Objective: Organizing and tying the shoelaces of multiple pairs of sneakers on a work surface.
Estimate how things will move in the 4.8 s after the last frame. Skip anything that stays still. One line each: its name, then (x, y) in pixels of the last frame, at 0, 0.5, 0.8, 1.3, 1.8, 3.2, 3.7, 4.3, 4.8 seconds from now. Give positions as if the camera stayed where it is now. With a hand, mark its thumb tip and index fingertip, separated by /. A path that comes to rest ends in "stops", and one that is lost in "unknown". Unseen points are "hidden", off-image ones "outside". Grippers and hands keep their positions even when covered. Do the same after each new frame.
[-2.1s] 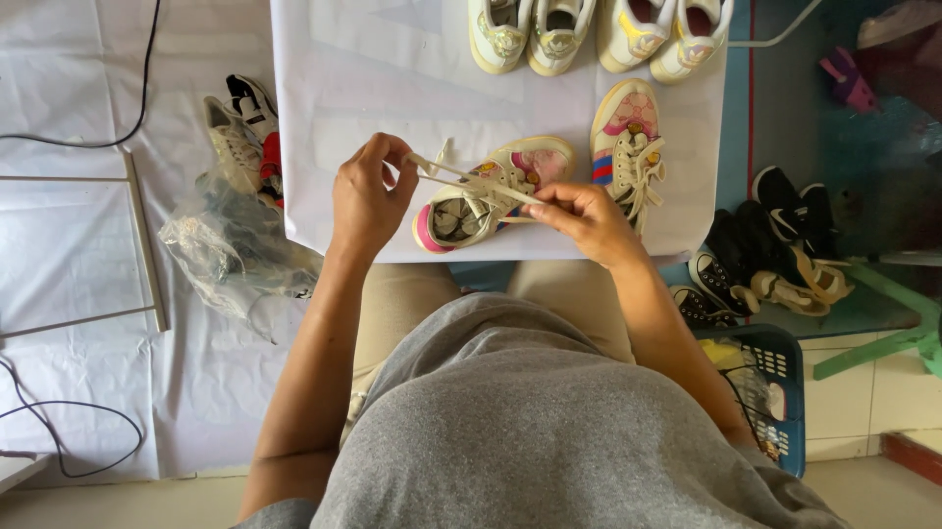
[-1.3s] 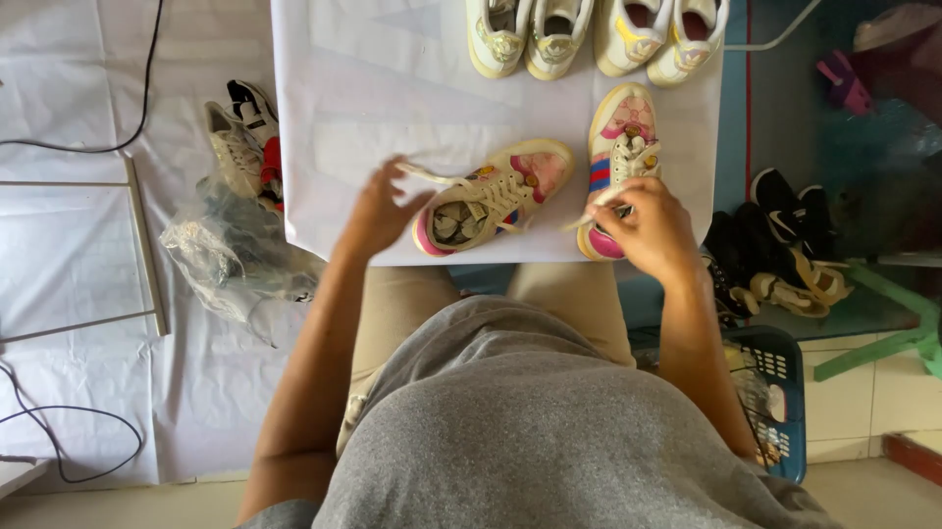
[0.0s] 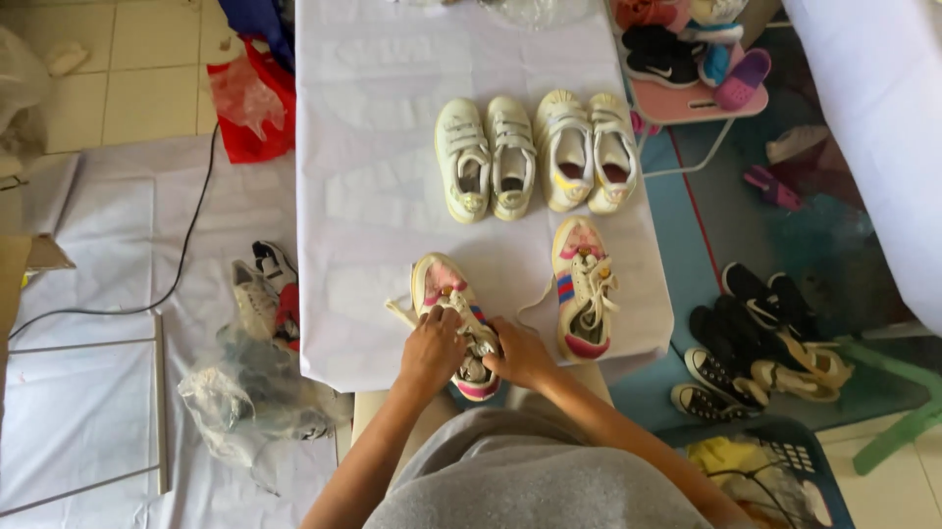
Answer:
left hand: (460, 336)/(456, 325) (456, 313)/(457, 313) (453, 318)/(455, 310) (448, 311)/(453, 303) (469, 322)/(468, 318) (453, 328)/(448, 324) (431, 321)/(427, 307) (385, 356)/(382, 355) (444, 332)/(444, 321)
right hand: (480, 354)/(487, 327) (484, 353)/(487, 326) (483, 355)/(486, 316) (458, 330)/(466, 326) (477, 309)/(481, 316) (476, 346)/(484, 315) (475, 344)/(481, 317) (477, 345)/(482, 318) (483, 337)/(513, 274)

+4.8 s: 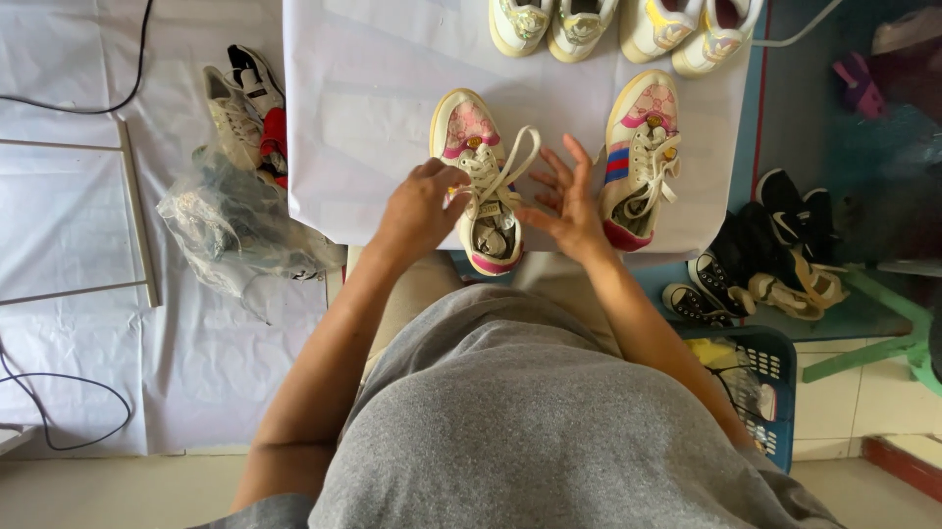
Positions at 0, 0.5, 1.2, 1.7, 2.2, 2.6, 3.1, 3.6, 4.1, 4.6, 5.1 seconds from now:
left hand: (465, 198)/(466, 184) (449, 172)/(455, 172) (445, 181)/(448, 184) (398, 161)/(406, 162) (472, 191)/(472, 183) (417, 168)/(418, 168) (398, 184)/(393, 179) (406, 219)/(405, 209) (400, 250)/(400, 241) (469, 205)/(473, 191) (490, 226)/(487, 213)
right hand: (511, 212)/(562, 140) (505, 199)/(497, 169) (503, 201)/(486, 177) (502, 204)/(493, 176) (488, 212)/(486, 173) (489, 213)/(491, 178) (486, 215)/(484, 185) (490, 209)/(492, 200) (516, 204)/(521, 202) (543, 238)/(544, 236) (526, 209)/(525, 205)

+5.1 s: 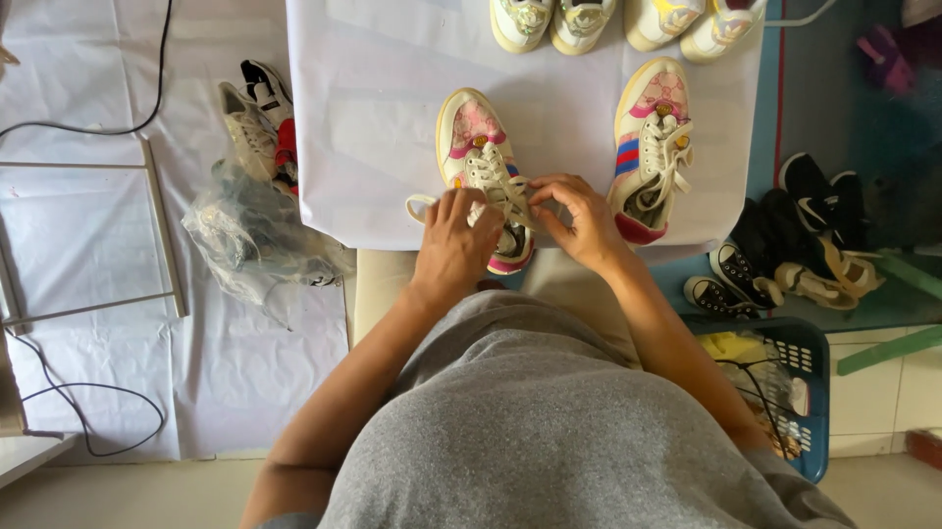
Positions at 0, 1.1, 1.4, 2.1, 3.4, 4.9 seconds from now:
left hand: (499, 227)/(495, 214) (487, 188)/(486, 178) (459, 164)/(460, 162) (434, 158)/(442, 150) (482, 225)/(488, 196) (469, 187)/(465, 181)
right hand: (535, 208)/(533, 204) (506, 179)/(501, 165) (513, 175)/(505, 167) (512, 180)/(506, 170) (553, 172)/(544, 161) (510, 207)/(533, 160)

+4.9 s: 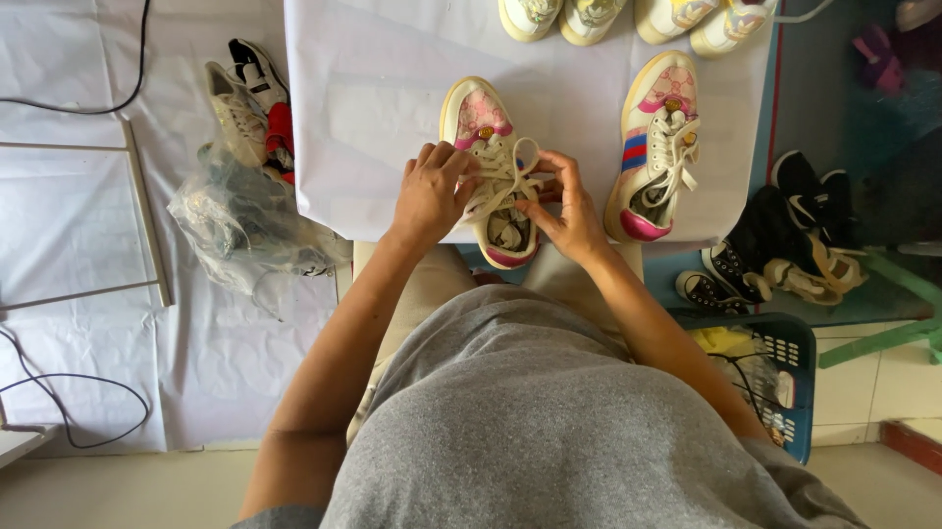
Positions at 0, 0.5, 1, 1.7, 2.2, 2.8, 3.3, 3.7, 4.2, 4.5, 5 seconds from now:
pink and cream lace-up sneaker: (490, 172) (490, 170) (488, 171) (489, 171) (489, 171) (487, 171) (488, 168) (494, 174) (532, 195) (554, 192) (553, 189)
left hand: (474, 179)/(470, 172) (407, 149)/(398, 141) (463, 210)/(467, 198) (461, 197)/(469, 186) (506, 200)/(498, 197) (506, 169)/(506, 168) (499, 191)/(497, 180) (500, 181)/(494, 176) (535, 183)/(527, 174) (536, 169)/(534, 168) (564, 145)/(559, 135)
right hand: (518, 200)/(542, 153) (516, 204)/(540, 161) (515, 204)/(536, 164) (526, 202)/(533, 184) (538, 187)/(539, 190) (542, 201)/(548, 203) (511, 206)/(522, 164) (521, 202)/(528, 165) (557, 223)/(557, 194) (581, 222)/(578, 196) (587, 222)/(584, 191)

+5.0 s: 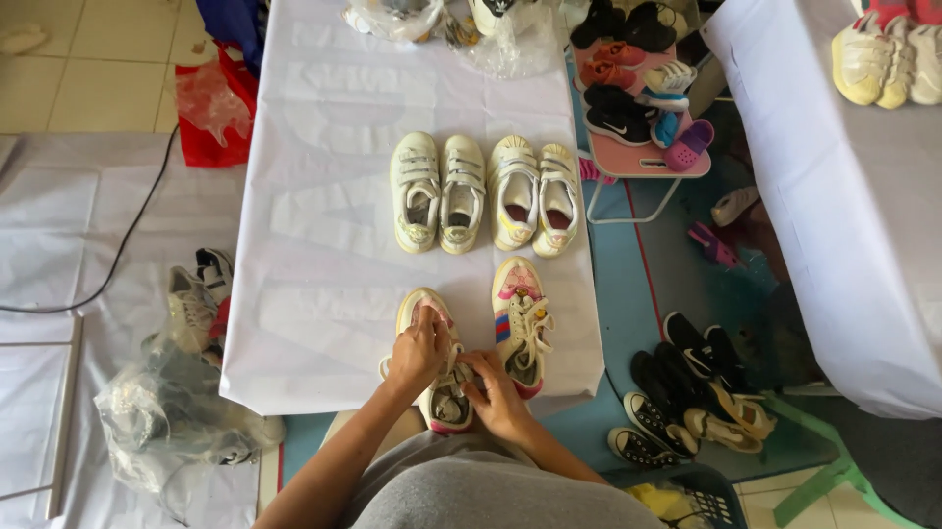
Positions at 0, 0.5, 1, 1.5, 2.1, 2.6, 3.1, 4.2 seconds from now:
pink and cream lace-up sneaker: (434, 359) (429, 360) (417, 356) stops
left hand: (439, 324)/(435, 317) (347, 321)/(338, 311) (410, 389)/(407, 361) (408, 386)/(404, 361) (405, 385)/(401, 356) (415, 384)/(413, 358) (423, 361)/(418, 356) (423, 365)/(419, 357)
right hand: (465, 384)/(458, 359) (453, 386)/(456, 359) (439, 384)/(449, 352) (420, 384)/(422, 374) (494, 341)/(511, 325) (421, 367)/(425, 358) (432, 362)/(432, 357) (433, 362)/(434, 357)

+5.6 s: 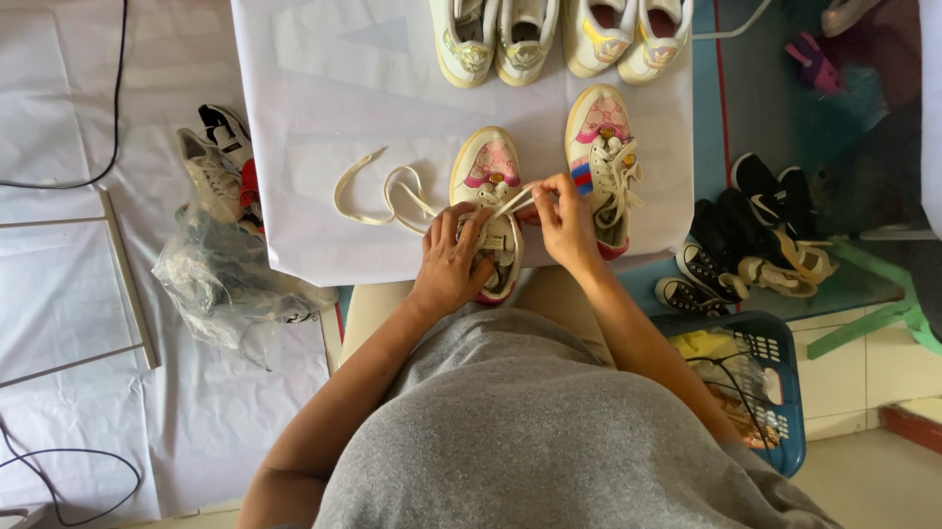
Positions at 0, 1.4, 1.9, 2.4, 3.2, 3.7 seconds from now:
left hand: (486, 263)/(489, 212) (493, 221)/(494, 217) (532, 206)/(532, 190) (490, 231)/(494, 216) (479, 228)/(481, 212) (458, 205)/(451, 205)
right hand: (533, 194)/(540, 196) (526, 202)/(518, 195) (520, 214)/(513, 214) (561, 194)/(548, 188) (496, 238)/(514, 221) (512, 241)/(523, 222)

